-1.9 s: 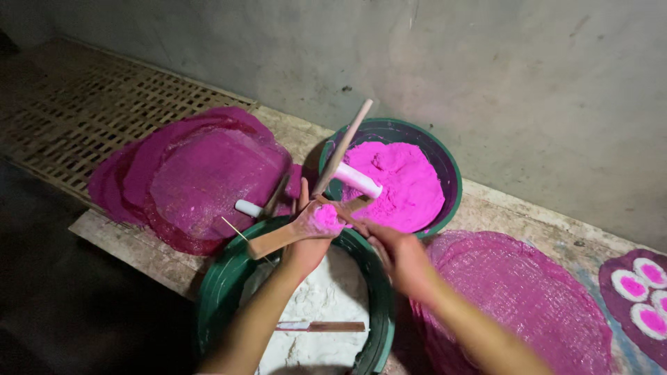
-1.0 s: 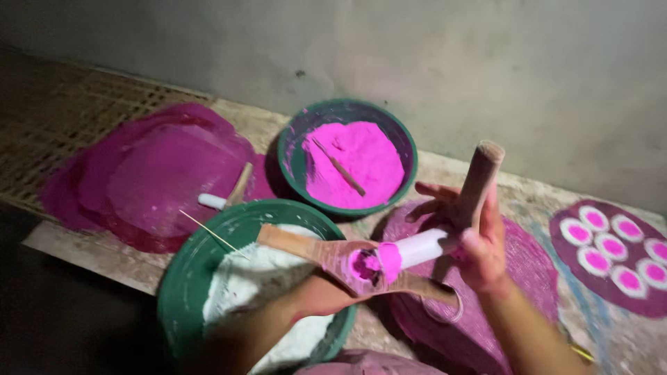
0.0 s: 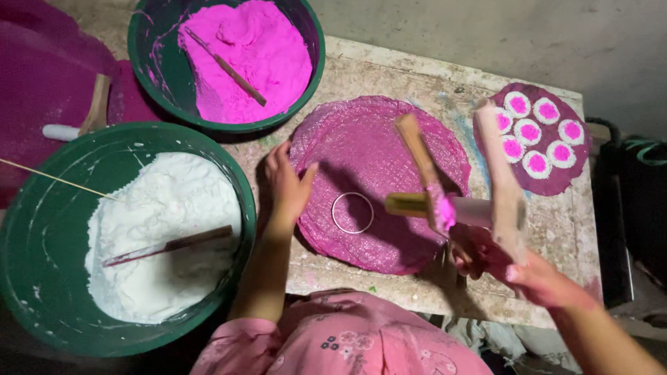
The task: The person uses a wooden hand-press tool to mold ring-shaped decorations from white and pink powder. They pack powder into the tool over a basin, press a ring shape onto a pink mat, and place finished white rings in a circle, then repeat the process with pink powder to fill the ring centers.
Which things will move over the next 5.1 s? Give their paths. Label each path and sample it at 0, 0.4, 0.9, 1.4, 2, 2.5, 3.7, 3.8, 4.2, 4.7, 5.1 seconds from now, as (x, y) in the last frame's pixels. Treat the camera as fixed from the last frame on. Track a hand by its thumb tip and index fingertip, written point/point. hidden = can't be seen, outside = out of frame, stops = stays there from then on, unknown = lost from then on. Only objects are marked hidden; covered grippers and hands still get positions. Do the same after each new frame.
wooden press handle with brass barrel: (438, 208) (450, 202) (401, 245) (395, 226) (383, 228) (369, 211) (553, 244) (562, 250) (555, 248) (551, 249) (548, 243)
wooden plunger with white piston: (507, 203) (513, 202) (439, 220) (418, 202) (399, 208) (387, 199) (597, 273) (608, 282) (594, 277) (587, 278) (582, 272)
white plastic ring mold: (352, 213) (352, 213) (352, 213) (352, 213) (352, 213) (352, 213) (378, 225) (378, 225) (383, 226) (385, 224) (388, 224)
left hand: (324, 166)/(299, 135) (315, 219)/(283, 194) (333, 175)/(361, 151) (329, 165)/(337, 157) (318, 164)/(326, 164) (309, 145)/(318, 149) (395, 217)/(386, 211) (395, 215)/(388, 213) (381, 213)/(380, 210) (368, 244)/(364, 197) (373, 245)/(367, 190)
right hand: (510, 275)/(464, 230) (509, 265)/(465, 228) (465, 242)/(433, 263) (449, 220)/(439, 260) (422, 222)/(422, 257) (406, 219)/(402, 220) (592, 312)/(526, 282) (596, 321)/(533, 288) (585, 317)/(517, 277) (577, 317)/(515, 276) (572, 312)/(514, 273)

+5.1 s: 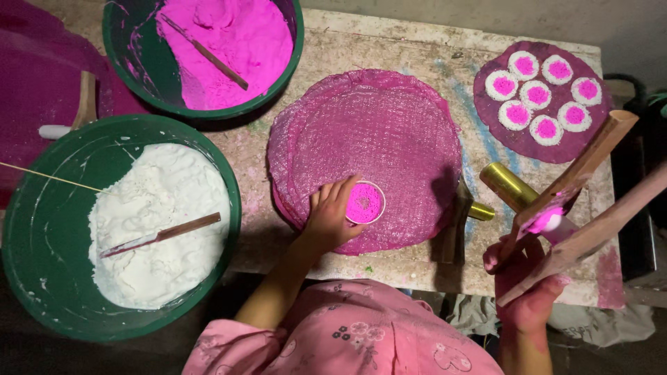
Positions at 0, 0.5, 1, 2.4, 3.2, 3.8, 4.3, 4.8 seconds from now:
wooden press handle with brass barrel: (544, 214) (537, 205) (511, 202) (349, 202) (339, 188) (368, 173) (432, 169) (489, 199)
wooden plunger with white piston: (582, 242) (573, 232) (551, 224) (366, 180) (356, 175) (380, 163) (461, 173) (517, 201)
white plastic ring mold: (364, 202) (291, 169) (303, 201) (303, 201) (303, 201) (303, 201) (330, 207) (316, 159)
left hand: (364, 225)/(353, 169) (308, 188)/(277, 133) (298, 200)/(266, 166) (266, 135)/(288, 148) (261, 123)/(282, 140) (291, 122)/(313, 124) (357, 225)/(346, 163) (310, 130)/(317, 126)
right hand: (568, 285)/(510, 246) (559, 275)/(505, 232) (534, 270)/(489, 233) (389, 197)/(401, 220) (370, 191)/(381, 180) (401, 180)/(414, 177) (475, 210)/(447, 216) (520, 248)/(473, 233)

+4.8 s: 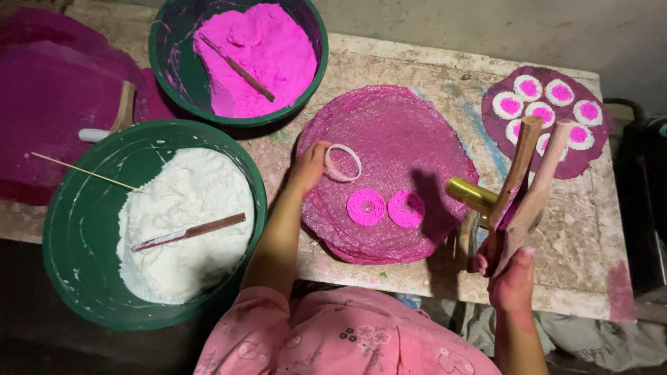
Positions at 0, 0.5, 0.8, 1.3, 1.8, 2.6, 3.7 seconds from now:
wooden press handle with brass barrel: (502, 206) (490, 203) (363, 211) hidden hidden (136, 68) (138, 68)
wooden plunger with white piston: (529, 208) (516, 208) (407, 219) (336, 212) (237, 204) (131, 7) (127, 15)
wooden-handled knife with pink residue: (239, 69) (239, 69) (239, 69) (239, 69) (239, 69) (249, 48) (217, 81)
left hand: (332, 140)/(337, 136) (335, 165)/(330, 147) (366, 218)/(366, 178) (272, 286)/(280, 282) unknown
right hand: (534, 251)/(487, 239) (520, 246)/(478, 236) (415, 254)/(426, 242) (326, 311)/(327, 288) (284, 169)/(270, 156) (236, 60)/(245, 47) (218, 79)/(231, 85)

